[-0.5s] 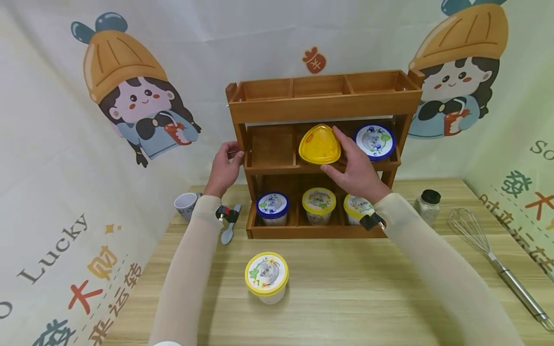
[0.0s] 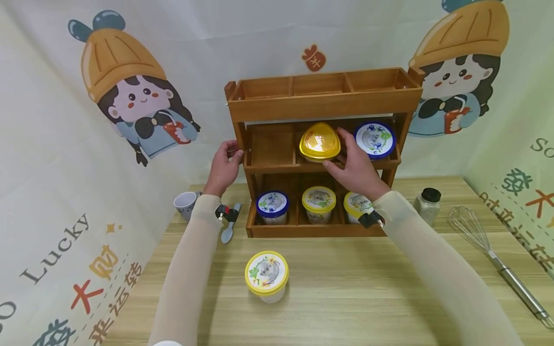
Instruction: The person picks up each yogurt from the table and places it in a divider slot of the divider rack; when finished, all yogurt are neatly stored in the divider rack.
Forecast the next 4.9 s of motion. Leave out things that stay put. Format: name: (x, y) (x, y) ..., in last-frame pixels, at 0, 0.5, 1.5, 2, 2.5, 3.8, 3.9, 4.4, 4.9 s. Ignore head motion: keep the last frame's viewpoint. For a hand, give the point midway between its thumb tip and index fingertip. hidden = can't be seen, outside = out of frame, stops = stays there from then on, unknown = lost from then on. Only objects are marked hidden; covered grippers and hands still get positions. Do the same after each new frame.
round yogurt cup with yellow-rimmed lid: (267, 276) (267, 276) (267, 276) (267, 276) (266, 276) (270, 243) (270, 238) (273, 208) (271, 169)
right hand: (320, 149) (326, 163) (294, 218) (275, 238) (263, 258) (266, 233) (266, 228) (270, 201) (268, 165)

